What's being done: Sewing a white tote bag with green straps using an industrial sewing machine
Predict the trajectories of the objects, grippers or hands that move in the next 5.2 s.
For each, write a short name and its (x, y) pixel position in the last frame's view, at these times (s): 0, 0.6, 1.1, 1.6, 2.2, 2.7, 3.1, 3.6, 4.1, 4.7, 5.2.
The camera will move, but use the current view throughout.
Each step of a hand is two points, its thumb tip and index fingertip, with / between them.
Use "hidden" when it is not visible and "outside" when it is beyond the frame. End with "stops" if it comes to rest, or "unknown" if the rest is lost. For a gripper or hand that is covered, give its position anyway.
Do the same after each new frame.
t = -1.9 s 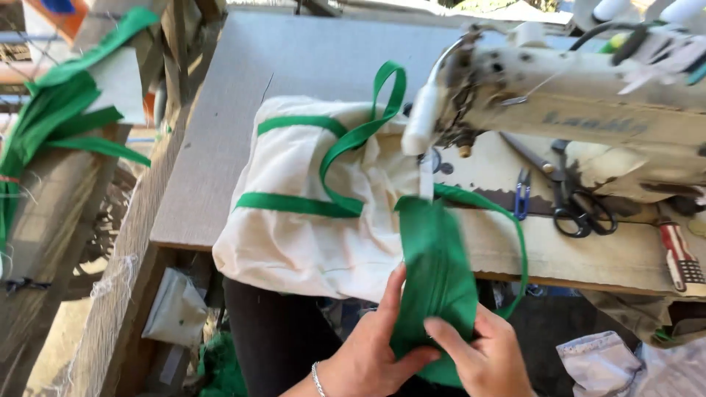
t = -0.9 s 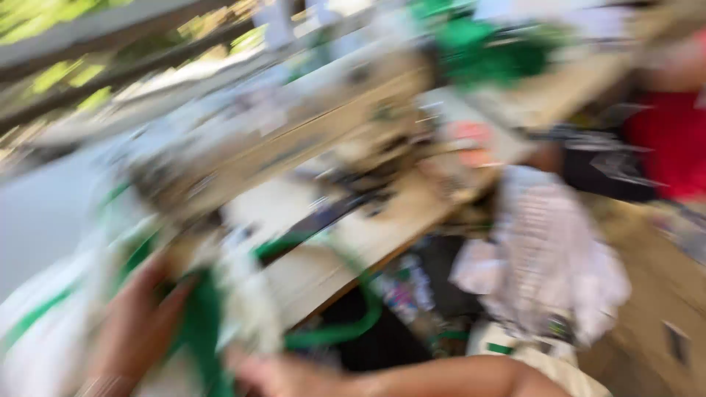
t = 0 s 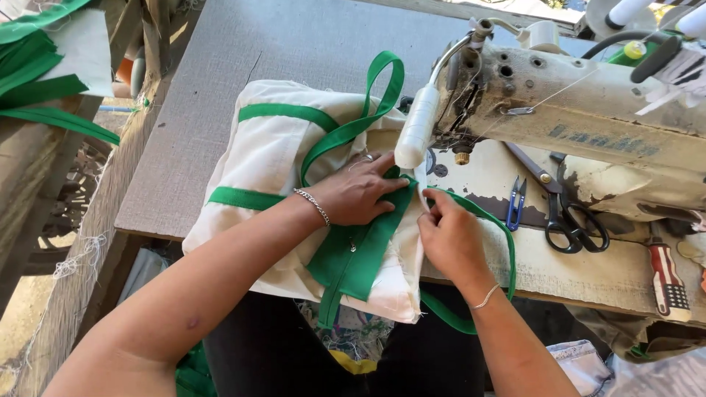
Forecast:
white tote bag with green straps: (309, 187) (311, 190) (310, 191) (310, 192) (308, 192) (303, 191) (304, 190) (311, 188) (321, 183) (321, 193) (330, 201)
green zipper panel: (360, 240) (383, 236) (379, 246) (381, 244) (391, 239) (394, 239) (395, 237) (390, 240) (386, 231) (399, 217) (388, 207)
left hand: (389, 208)/(406, 183) (409, 196)/(409, 167) (402, 201)/(404, 172) (409, 205)/(413, 176) (412, 203)/(413, 177) (410, 204)/(418, 179) (410, 207)/(419, 179) (403, 210)/(408, 191) (401, 214)/(414, 193) (402, 314)/(397, 283) (359, 276)/(375, 274)
right hand: (425, 213)/(423, 193) (426, 207)/(425, 186) (416, 218)/(411, 214) (416, 224)/(413, 226) (415, 222)/(410, 217) (415, 217)/(408, 209) (416, 219)/(423, 194) (410, 225)/(407, 204) (409, 219)/(407, 208) (429, 306)/(437, 294) (478, 276)/(460, 265)

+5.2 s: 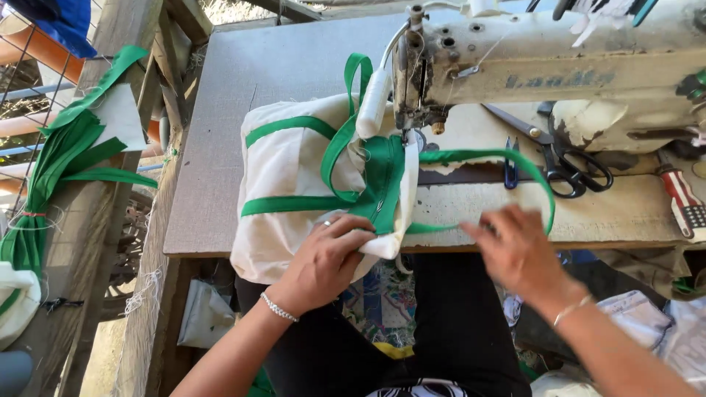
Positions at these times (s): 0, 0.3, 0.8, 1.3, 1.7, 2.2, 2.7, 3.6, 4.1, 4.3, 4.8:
green zipper panel: (382, 185) (395, 193) (387, 191) (388, 186) (390, 198) (389, 196) (392, 191) (390, 199) stops
left hand: (365, 248)/(379, 244) (400, 290)/(390, 224) (248, 247)/(275, 231) (409, 280)/(414, 268) (397, 318)/(402, 306) (303, 217)/(297, 236) (389, 238)/(384, 239) (414, 270)/(410, 262) (409, 283)/(406, 288) (407, 285)/(409, 295) (413, 296)/(413, 301)
right hand: (481, 233)/(463, 226) (455, 244)/(436, 225) (403, 280)/(403, 290) (431, 259)/(413, 266) (405, 267)/(401, 266) (406, 268)/(403, 264) (409, 269)/(404, 265) (408, 279)/(403, 288) (428, 261)/(425, 263) (417, 257)/(426, 248) (421, 251)/(423, 249)

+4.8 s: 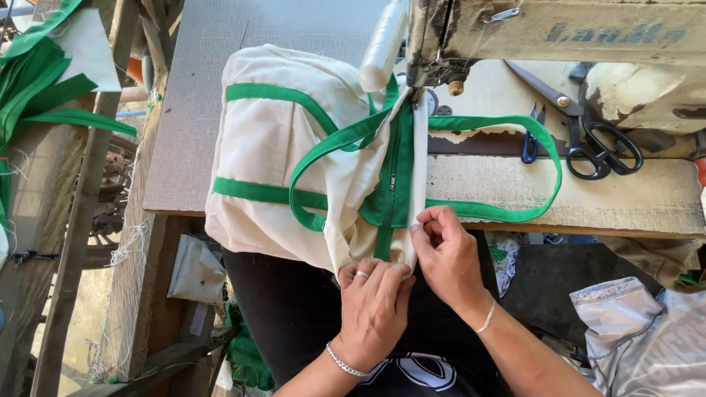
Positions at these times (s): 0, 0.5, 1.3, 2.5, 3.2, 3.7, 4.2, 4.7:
left hand: (407, 274)/(406, 279) (397, 275)/(391, 257) (386, 292)/(399, 293) (392, 283)/(389, 298) (395, 243)/(410, 220) (403, 227)/(418, 197) (395, 239)/(412, 212) (414, 173)/(410, 127)
right hand: (419, 226)/(421, 224) (428, 245)/(418, 244) (412, 278)/(399, 267) (396, 278)/(382, 262) (411, 278)/(391, 262) (422, 279)/(404, 265) (415, 278)/(399, 265) (416, 274)/(398, 263)

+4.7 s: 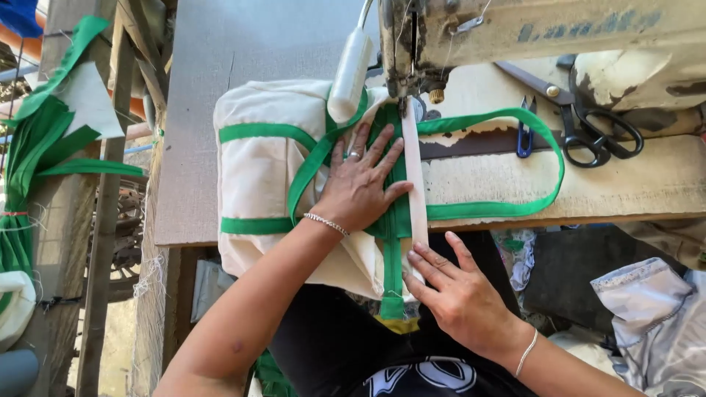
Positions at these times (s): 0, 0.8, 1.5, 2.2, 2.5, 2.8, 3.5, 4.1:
white tote bag with green straps: (318, 185) (319, 178) (317, 168) (316, 169) (317, 158) (316, 130) (311, 110) (299, 87)
green zipper panel: (392, 182) (394, 177) (390, 163) (387, 163) (389, 150) (387, 128) (383, 108) (378, 96)
left hand: (411, 187)/(402, 142) (412, 194)/(411, 152) (402, 239)/(410, 221) (402, 251)/(413, 224) (402, 230)/(413, 205) (397, 196)/(410, 175) (394, 175)/(407, 154) (386, 149)/(398, 131)
right hand: (423, 289)/(404, 279) (430, 282)/(408, 270) (421, 271)/(400, 254) (420, 270)/(401, 254) (421, 251)/(403, 237) (410, 217)/(395, 205) (408, 195)/(393, 183) (398, 165)/(387, 159)

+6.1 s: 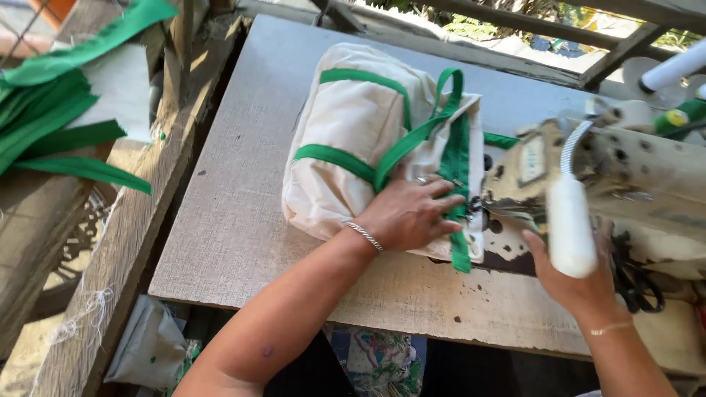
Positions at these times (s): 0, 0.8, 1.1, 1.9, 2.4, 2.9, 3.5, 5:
white tote bag with green straps: (381, 149) (430, 165) (421, 162) (435, 177) (442, 198) (443, 246) (457, 289) (404, 288)
green zipper panel: (456, 171) (481, 203) (473, 192) (481, 209) (517, 233) (538, 260) (565, 267) (509, 237)
large black-handled scissors: (631, 276) (631, 276) (613, 276) (643, 264) stops
blue thread snips: hidden hidden hidden (575, 260) (566, 259) (575, 266) (624, 278) (624, 278)
left hand: (463, 229)/(465, 198) (440, 242)/(434, 212) (429, 236)/(426, 209) (409, 223)/(405, 223) (425, 283)/(426, 289) outside/(513, 331) outside (461, 338)/(452, 346)
right hand: (529, 241)/(560, 245) (582, 297)/(590, 271) (620, 324)/(649, 310) (564, 292)/(562, 279) (582, 287)/(588, 282) (588, 290)/(600, 296) (534, 381)/(548, 360) outside

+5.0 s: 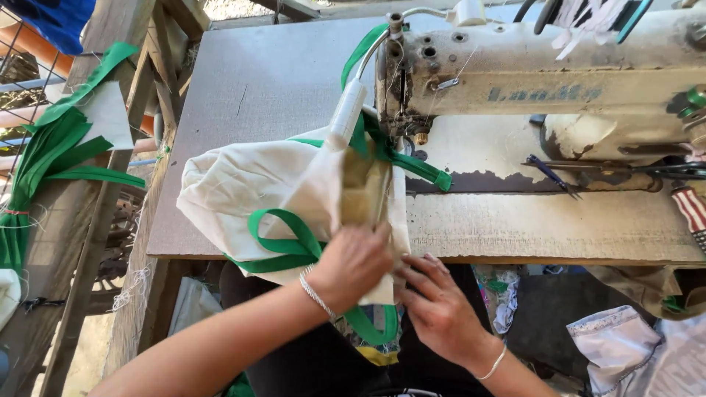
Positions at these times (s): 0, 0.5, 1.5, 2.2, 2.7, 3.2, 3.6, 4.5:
white tote bag with green straps: (303, 210) (307, 207) (302, 207) (283, 176) (279, 167) (279, 169) (279, 169) (280, 185)
left hand: (375, 250)/(370, 258) (409, 270)/(421, 250) (426, 285)/(399, 242) (370, 238)/(358, 212) (342, 239)/(331, 225) (310, 243)/(314, 231) (331, 262)/(314, 236) (322, 279)/(330, 270)
right hand: (404, 296)/(395, 288) (407, 218)/(415, 202) (414, 224)/(395, 222) (376, 207)/(368, 204) (366, 200)/(364, 199) (373, 225)/(361, 224) (362, 218)/(357, 214) (357, 243)/(349, 237)

